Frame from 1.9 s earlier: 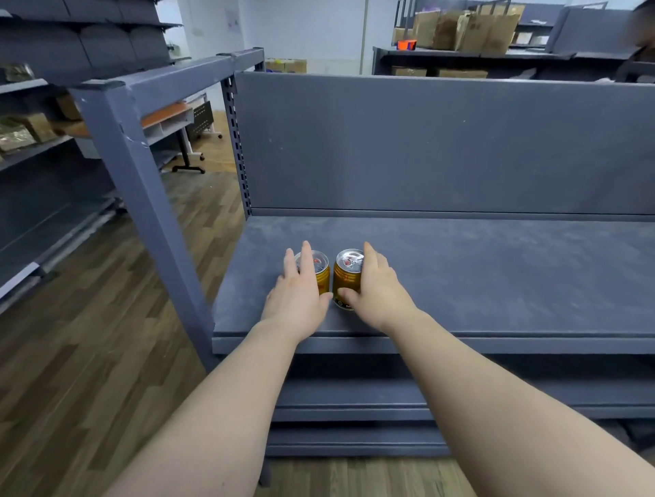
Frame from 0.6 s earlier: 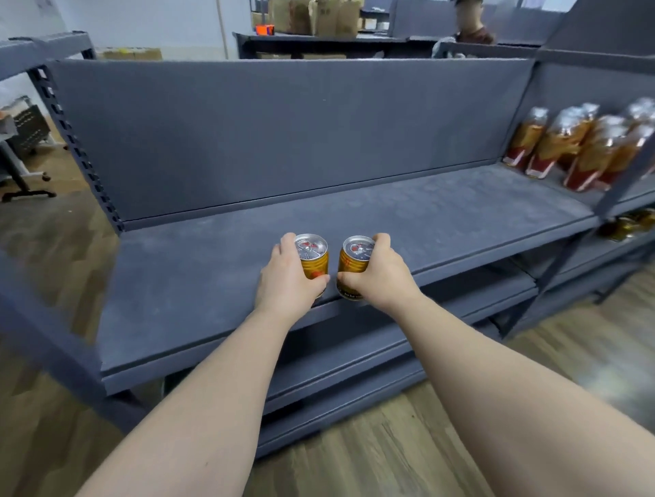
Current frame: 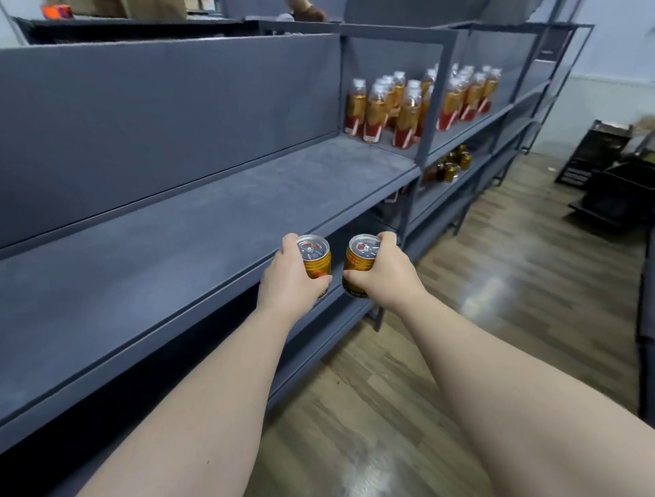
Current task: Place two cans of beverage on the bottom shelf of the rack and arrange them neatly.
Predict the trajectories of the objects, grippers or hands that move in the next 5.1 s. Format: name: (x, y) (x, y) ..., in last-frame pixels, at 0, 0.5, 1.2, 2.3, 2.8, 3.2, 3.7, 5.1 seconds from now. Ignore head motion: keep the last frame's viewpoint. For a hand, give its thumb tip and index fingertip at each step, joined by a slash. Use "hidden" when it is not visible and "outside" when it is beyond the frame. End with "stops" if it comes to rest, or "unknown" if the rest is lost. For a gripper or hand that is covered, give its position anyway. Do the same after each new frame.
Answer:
gold Red Bull can: (316, 261) (479, 265) (571, 248) (567, 184) (588, 167) (581, 155) (576, 139) (573, 117)
gold Red Bull can: (361, 263) (534, 282) (622, 273) (600, 198) (619, 178) (606, 164) (599, 145) (589, 124)
left hand: (331, 275)/(301, 243) (492, 284)/(470, 245) (582, 266)/(564, 225) (573, 195)/(563, 170) (595, 178)/(585, 156) (587, 164)/(578, 144) (580, 145)/(573, 130) (576, 121)/(569, 109)
right hand: (343, 271)/(372, 244) (514, 284)/(550, 270) (598, 273)/(643, 263) (586, 198)/(614, 191) (606, 179)/(630, 172) (594, 165)/(617, 157) (589, 146)/(609, 139) (582, 124)/(595, 120)

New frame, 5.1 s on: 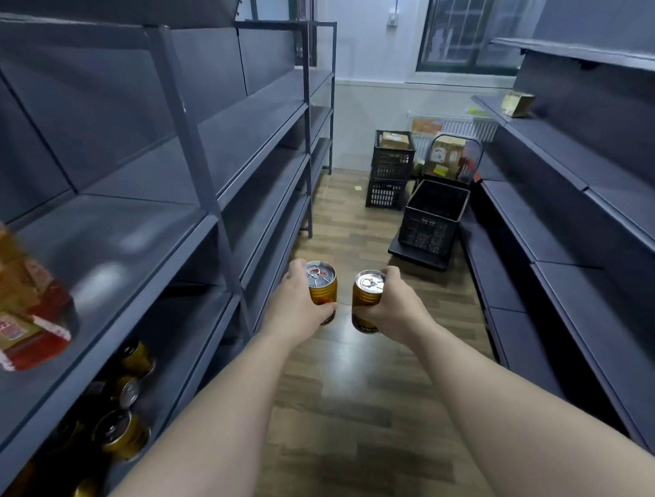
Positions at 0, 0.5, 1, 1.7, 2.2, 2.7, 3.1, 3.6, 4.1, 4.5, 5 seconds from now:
gold Red Bull can: (322, 288) (288, 241) (261, 232) (215, 263) (189, 296) (192, 324) (181, 340) (173, 369) (149, 358) (148, 369) (144, 370)
gold Red Bull can: (367, 298) (324, 248) (289, 235) (238, 253) (216, 271) (214, 292) (208, 301) (199, 333) (170, 337) (166, 343) (162, 345)
left hand: (335, 303)/(308, 265) (299, 251)/(276, 223) (273, 243)/(250, 219) (237, 270)/(200, 253) (213, 301)/(168, 289) (217, 322)/(167, 320) (204, 337)/(149, 338) (194, 366)/(147, 367) (167, 355)/(119, 359) (164, 365)/(118, 371) (160, 364)/(113, 370)
right hand: (353, 307)/(376, 277) (312, 255)/(333, 230) (280, 243)/(295, 221) (235, 266)/(233, 238) (214, 288)/(207, 255) (217, 308)/(200, 277) (209, 316)/(192, 285) (199, 348)/(184, 318) (169, 351)/(154, 321) (164, 355)/(147, 324) (158, 357)/(142, 325)

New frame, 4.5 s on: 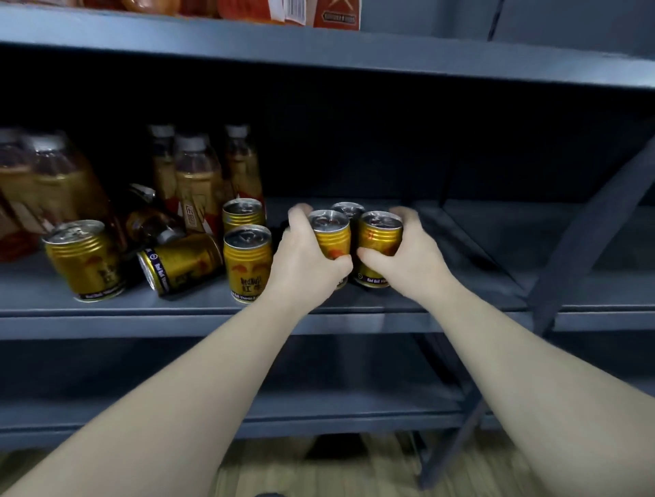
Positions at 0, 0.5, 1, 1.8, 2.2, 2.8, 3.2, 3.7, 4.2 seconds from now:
gold Red Bull can: (332, 241) (331, 241) (329, 238) (413, 217) (419, 184) (411, 178) (398, 180) stops
gold Red Bull can: (379, 247) (373, 246) (375, 246) (444, 220) (455, 212) (441, 202) (433, 195) (432, 192) (429, 189)
left hand: (347, 258)/(311, 206) (347, 256)/(313, 204) (343, 254)/(311, 200) (427, 231)/(394, 179) (430, 200)/(404, 177) (416, 188)/(383, 162) (404, 186)/(374, 167) (407, 190)/(382, 174) (408, 193)/(380, 174)
right hand: (359, 251)/(388, 208) (355, 248)/(384, 205) (356, 247)/(384, 206) (427, 217)/(461, 186) (437, 208)/(464, 193) (431, 196)/(452, 189) (423, 193)/(440, 183) (423, 193)/(437, 180) (417, 196)/(442, 185)

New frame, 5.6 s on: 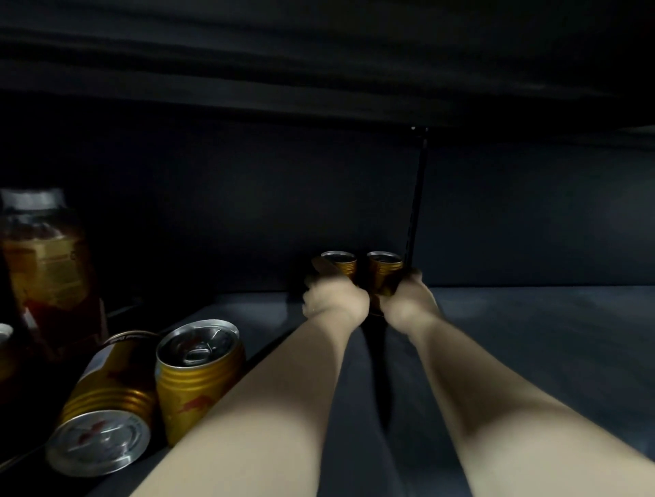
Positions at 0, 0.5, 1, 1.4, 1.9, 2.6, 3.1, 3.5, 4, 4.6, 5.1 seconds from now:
gold Red Bull can: (341, 271) (339, 281) (339, 276) (341, 273) (339, 273) (338, 275) (334, 282) stops
gold Red Bull can: (107, 402) (107, 402) (107, 402) (107, 402) (107, 402) (107, 402) (107, 402) (107, 402) (107, 402) (107, 402) (149, 406)
left hand: (354, 285)/(311, 258) (354, 316)/(323, 290) (343, 314)/(315, 290) (342, 293)/(314, 275) (346, 291)/(308, 270) (355, 307)/(319, 288) (357, 354)/(334, 327) (360, 394)/(345, 349) (357, 477)/(335, 394) (125, 474)/(134, 382) (137, 389)/(127, 334)
right hand: (377, 293)/(408, 275) (388, 319)/(407, 311) (373, 286)/(399, 274) (366, 283)/(403, 271) (359, 285)/(405, 270) (363, 297)/(417, 269) (368, 337)/(373, 330) (375, 355)/(374, 330) (376, 408)/(375, 353) (207, 435)/(278, 349) (153, 418)/(244, 307)

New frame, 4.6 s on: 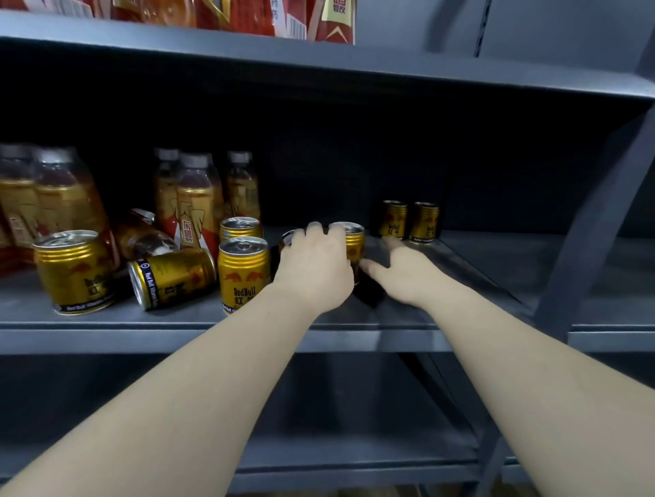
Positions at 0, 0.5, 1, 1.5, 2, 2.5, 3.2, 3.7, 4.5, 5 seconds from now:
gold Red Bull can: (288, 241) (307, 255) (325, 268) (354, 243) (347, 246) (354, 235) (350, 252) (346, 244) (350, 250) (351, 246)
gold Red Bull can: (350, 247) (345, 252) (366, 250) (399, 253) stops
left hand: (345, 257)/(337, 231) (317, 248)/(302, 227) (330, 243)/(304, 224) (362, 244)/(331, 203) (360, 257)/(325, 212) (359, 250)/(328, 214) (353, 259)/(334, 231) (365, 233)/(334, 203) (367, 256)/(331, 236) (368, 256)/(333, 234)
right hand: (360, 260)/(381, 235) (327, 260)/(357, 218) (349, 249)/(375, 222) (382, 251)/(408, 228) (384, 255)/(412, 226) (384, 255)/(412, 226) (383, 256)/(412, 227) (381, 260)/(409, 234) (380, 265)/(408, 236) (383, 259)/(410, 235)

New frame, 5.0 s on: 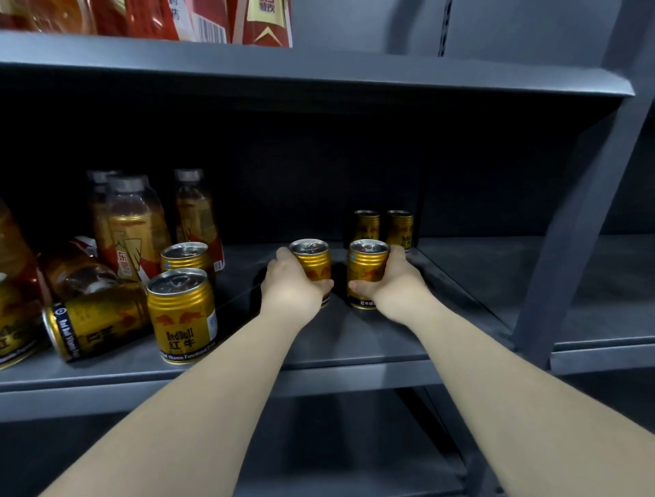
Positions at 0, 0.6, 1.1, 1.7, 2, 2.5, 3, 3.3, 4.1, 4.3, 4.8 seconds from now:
gold Red Bull can: (312, 268) (373, 241) stops
gold Red Bull can: (366, 274) (430, 246) (411, 235) (408, 241) stops
left hand: (332, 278)/(294, 255) (391, 251)/(364, 229) (387, 250)/(361, 231) (385, 246)/(362, 232) (384, 247)/(360, 232) (386, 246)/(358, 230) (389, 250)/(359, 232) (372, 249)/(349, 229) (342, 275)/(337, 256) (319, 264)/(329, 238) (191, 286)/(202, 247)
right hand: (349, 281)/(378, 251) (414, 251)/(439, 238) (401, 241)/(422, 225) (400, 246)/(417, 232) (399, 245)/(414, 232) (397, 245)/(414, 231) (397, 247)/(417, 233) (418, 250)/(431, 240) (358, 288)/(361, 269) (322, 289)/(323, 277) (220, 311)/(244, 274)

